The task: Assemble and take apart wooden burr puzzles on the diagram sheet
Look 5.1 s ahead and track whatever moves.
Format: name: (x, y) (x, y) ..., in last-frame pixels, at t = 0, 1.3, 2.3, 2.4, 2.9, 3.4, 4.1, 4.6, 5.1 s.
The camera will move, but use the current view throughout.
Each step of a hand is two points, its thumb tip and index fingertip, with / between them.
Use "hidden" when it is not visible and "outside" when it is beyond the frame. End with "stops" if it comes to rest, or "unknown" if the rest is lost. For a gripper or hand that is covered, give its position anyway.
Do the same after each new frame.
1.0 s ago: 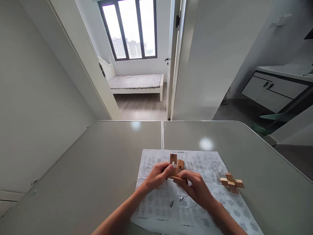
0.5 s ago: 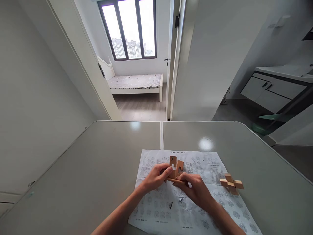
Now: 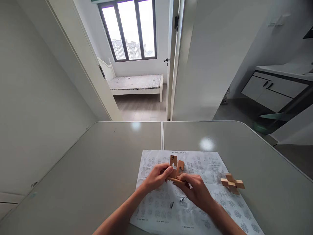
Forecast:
flat brown slotted wooden slat: (173, 165) (174, 163) (170, 164) (169, 163) (170, 164) (165, 160) (169, 163) (171, 166) (171, 166)
flat brown slat with oval slot: (176, 180) (176, 180) (174, 182) (174, 182) (173, 183) (168, 183) (182, 180) (185, 179) (185, 178)
left hand: (174, 167)/(166, 176) (173, 165)/(168, 176) (174, 168)/(168, 176) (173, 167)/(168, 175) (174, 169)/(170, 177) (166, 157)/(167, 167) (170, 163)/(167, 172) (170, 166)/(168, 169) (172, 169)/(172, 166)
right hand: (176, 182)/(179, 186) (176, 181)/(179, 186) (174, 181)/(179, 187) (174, 180)/(179, 187) (173, 183)/(181, 191) (171, 186)/(175, 192) (182, 167)/(188, 177) (183, 165)/(184, 168) (185, 165)/(185, 167)

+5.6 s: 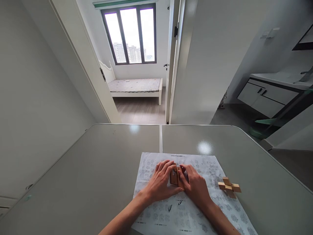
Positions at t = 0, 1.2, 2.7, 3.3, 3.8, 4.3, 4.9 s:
flat brown slotted wooden slat: (173, 177) (171, 180) (141, 165) stops
flat brown slat with oval slot: (181, 180) (180, 180) (148, 155) stops
flat brown slotted wooden slat: (176, 176) (176, 178) (145, 160) stops
left hand: (181, 191)/(179, 169) (178, 188)/(179, 169) (175, 189)/(183, 172) (175, 187)/(183, 173) stops
right hand: (181, 171)/(179, 167) (181, 172)/(178, 167) (181, 174)/(176, 171) (181, 174)/(177, 173) (180, 174)/(177, 173) (180, 174)/(177, 173) (185, 176)/(181, 172)

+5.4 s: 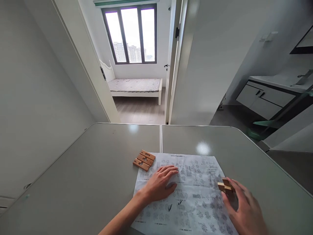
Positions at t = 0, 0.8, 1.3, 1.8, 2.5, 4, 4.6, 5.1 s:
light notched wooden block: (227, 185) (182, 166) (167, 167) (167, 170) (168, 168) (176, 183) (174, 177) (174, 174)
light double-notched wooden block: (225, 187) (180, 164) (167, 166) (167, 169) (168, 167) (175, 181) (173, 176) (173, 172)
pale notched wooden block: (227, 188) (181, 164) (166, 163) (168, 169) (170, 170) (180, 182) (178, 177) (177, 173)
left hand: (175, 186)/(181, 175) (167, 169)/(174, 165) (165, 165)/(169, 172) (165, 166)/(167, 171) (164, 165)/(168, 165) (181, 198)/(179, 173) (180, 191)/(176, 166) (180, 188)/(175, 165)
right hand: (226, 192)/(227, 181) (182, 171)/(186, 157) (170, 176)/(169, 165) (174, 172)/(170, 168) (171, 174)/(171, 174) (179, 187)/(177, 191) (175, 180)/(179, 185) (177, 179)/(174, 184)

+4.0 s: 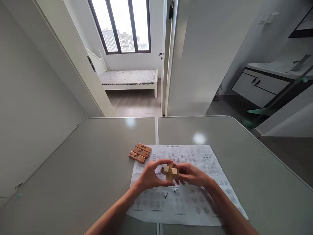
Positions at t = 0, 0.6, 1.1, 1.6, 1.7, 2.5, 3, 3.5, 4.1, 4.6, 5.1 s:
light notched wooden block: (170, 173) (168, 167) (167, 165) (169, 167) (170, 169) (182, 202) (179, 184) (178, 183) (160, 168) (138, 167) (133, 168)
light double-notched wooden block: (169, 171) (167, 167) (166, 163) (168, 165) (169, 167) (184, 201) (177, 181) (178, 179) (184, 171) (171, 154) (162, 164)
pale notched wooden block: (174, 172) (171, 167) (171, 164) (172, 165) (174, 166) (185, 199) (179, 179) (181, 178) (184, 174) (172, 154) (163, 165)
left hand: (175, 187)/(173, 163) (174, 180)/(170, 157) (173, 177)/(169, 156) (174, 183)/(171, 155) (176, 188)/(173, 157) (187, 233)/(199, 190) (187, 205)/(182, 159) (189, 199)/(182, 168) (167, 176)/(161, 156) (144, 168)/(138, 156) (138, 168)/(129, 158)
right hand: (173, 177)/(171, 180) (170, 170)/(173, 175) (170, 169)/(168, 174) (174, 169)/(172, 181) (175, 171)/(174, 187) (189, 182)/(180, 194) (184, 174)/(177, 190) (186, 175)/(175, 183) (191, 166)/(194, 186) (178, 150)/(182, 165) (170, 162)/(170, 174)

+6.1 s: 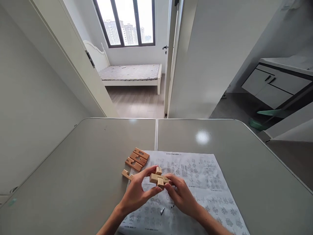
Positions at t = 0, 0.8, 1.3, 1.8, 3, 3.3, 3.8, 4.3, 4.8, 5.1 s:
light double-notched wooden block: (159, 179) (137, 195) (125, 186) (122, 181) stops
pale notched wooden block: (159, 179) (137, 189) (133, 172) stops
left hand: (161, 188)/(158, 168) (136, 202)/(134, 186) (126, 193)/(120, 179) (124, 186)/(116, 176) (129, 143)/(129, 146) stops
right hand: (164, 184)/(162, 187) (143, 194)/(139, 188) (135, 176)/(136, 181) (134, 178)/(137, 183) (172, 161)/(178, 172) stops

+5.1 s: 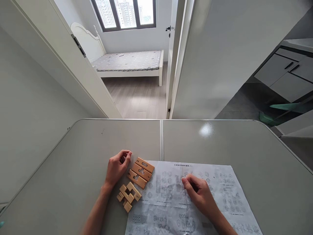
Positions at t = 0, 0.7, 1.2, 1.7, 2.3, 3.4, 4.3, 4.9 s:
flat brown slotted wooden slat: (137, 179) (137, 179) (137, 179) (137, 179) (137, 179) (137, 179) (139, 181) (150, 185)
flat brown slat with oval slot: (145, 164) (145, 164) (145, 164) (145, 164) (145, 164) (145, 164) (145, 164) (153, 162)
flat brown slotted wooden slat: (141, 172) (141, 172) (141, 172) (141, 172) (141, 172) (141, 172) (141, 172) (155, 177)
left hand: (131, 154)/(131, 157) (131, 154)/(131, 156) (131, 154)/(131, 156) (131, 154)/(131, 156) (131, 154)/(131, 156) (132, 154)/(132, 157) (139, 176)/(138, 161) (153, 180)/(152, 162)

